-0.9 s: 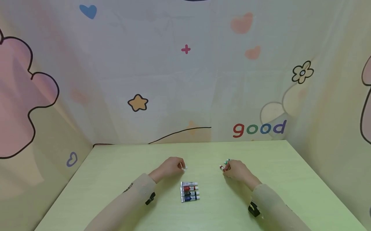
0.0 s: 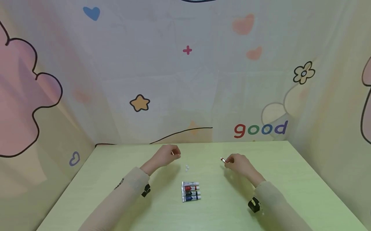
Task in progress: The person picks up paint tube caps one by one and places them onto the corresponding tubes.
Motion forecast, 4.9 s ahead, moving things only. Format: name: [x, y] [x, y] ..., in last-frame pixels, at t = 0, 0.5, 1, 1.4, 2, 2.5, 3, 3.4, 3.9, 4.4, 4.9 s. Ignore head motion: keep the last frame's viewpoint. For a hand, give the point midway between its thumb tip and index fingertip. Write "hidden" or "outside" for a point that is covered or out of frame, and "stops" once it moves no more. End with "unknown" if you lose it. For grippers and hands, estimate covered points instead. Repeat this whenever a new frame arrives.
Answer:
brown paint tube: [225, 162] [227, 142] [220, 136] [212, 140] [204, 148] [199, 151] stops
small white tube cap: [180, 155] [174, 139] [177, 134] [182, 136] [189, 141] [191, 148] [189, 149] [190, 150] stops
left hand: [183, 153] [178, 138] [180, 134] [185, 135] [192, 140] [193, 146] [192, 147] [192, 149] [191, 149] [193, 152] [192, 153]
right hand: [225, 161] [226, 143] [221, 138] [213, 142] [206, 148] [202, 153] stops

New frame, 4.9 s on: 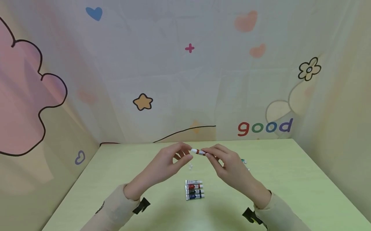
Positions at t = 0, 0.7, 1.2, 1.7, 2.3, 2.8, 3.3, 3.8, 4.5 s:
brown paint tube: [201, 153] [199, 158] [204, 150] [201, 157] [199, 158] [198, 160] [197, 162] [195, 155] [195, 164]
small white tube cap: [194, 151] [192, 156] [196, 149] [194, 155] [192, 158] [190, 160] [189, 161] [187, 155] [188, 164]
left hand: [195, 152] [195, 155] [196, 152] [197, 156] [197, 159] [193, 160] [192, 160] [190, 155] [190, 161]

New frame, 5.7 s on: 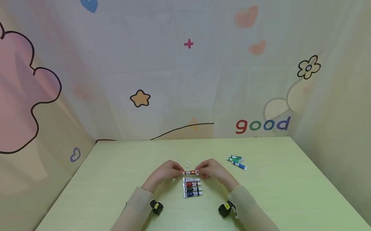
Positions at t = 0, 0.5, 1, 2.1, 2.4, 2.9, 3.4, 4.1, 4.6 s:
light blue paint tube: [240, 166] [240, 166] [240, 166] [240, 166] [239, 167] [240, 168] [240, 168] [243, 167] [247, 143]
small white tube cap: hidden hidden hidden [188, 166] [188, 166] [191, 166] [191, 166] [195, 157] [190, 140]
left hand: [186, 169] [186, 170] [186, 170] [189, 159] [192, 160] [194, 163] [194, 163] [196, 154] [193, 138]
right hand: [198, 167] [199, 169] [199, 169] [240, 161] [237, 163] [236, 164] [237, 165] [238, 162] [241, 143]

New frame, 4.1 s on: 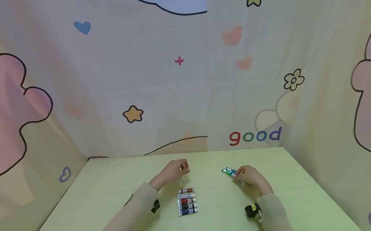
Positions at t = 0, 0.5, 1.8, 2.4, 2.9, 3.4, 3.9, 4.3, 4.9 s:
light blue paint tube: [237, 178] [237, 153] [196, 175] [194, 181] [194, 184] [193, 190] [195, 188] [196, 193] [199, 196]
small white tube cap: [189, 170] [183, 152] [180, 173] [183, 182] [182, 184] [184, 190] [184, 189] [184, 193] [186, 197]
left hand: [190, 167] [186, 150] [184, 170] [187, 177] [186, 180] [186, 185] [186, 186] [188, 192] [190, 195]
right hand: [233, 173] [234, 153] [196, 175] [193, 180] [193, 183] [194, 187] [193, 187] [192, 191] [194, 194]

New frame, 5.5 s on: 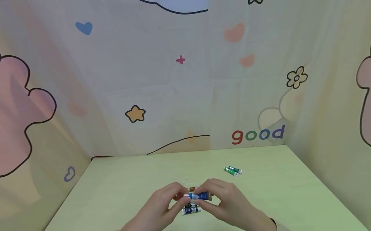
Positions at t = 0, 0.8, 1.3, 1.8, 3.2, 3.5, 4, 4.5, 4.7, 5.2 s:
light blue paint tube: [200, 196] [200, 197] [201, 196] [200, 197] [197, 179] [192, 173] [189, 170] [188, 179] [188, 182] [189, 185]
small white tube cap: [187, 196] [186, 197] [188, 197] [187, 196] [186, 178] [181, 170] [179, 170] [180, 179] [181, 182] [183, 185]
left hand: [192, 193] [192, 195] [192, 195] [192, 195] [190, 175] [186, 167] [184, 166] [184, 175] [184, 178] [185, 180]
right hand: [196, 193] [197, 195] [198, 194] [196, 194] [197, 174] [200, 167] [196, 163] [195, 171] [195, 173] [195, 177]

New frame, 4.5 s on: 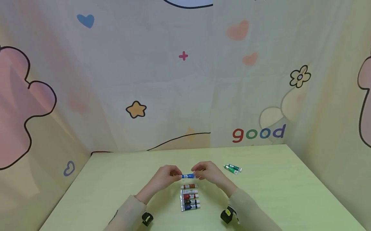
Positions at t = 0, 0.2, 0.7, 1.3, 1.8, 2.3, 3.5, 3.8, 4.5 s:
left hand: [184, 172] [184, 175] [185, 177] [185, 177] [185, 175] [186, 174] [189, 173] [194, 172] [194, 172]
right hand: [195, 168] [194, 171] [195, 174] [195, 175] [197, 171] [214, 161] [227, 166] stops

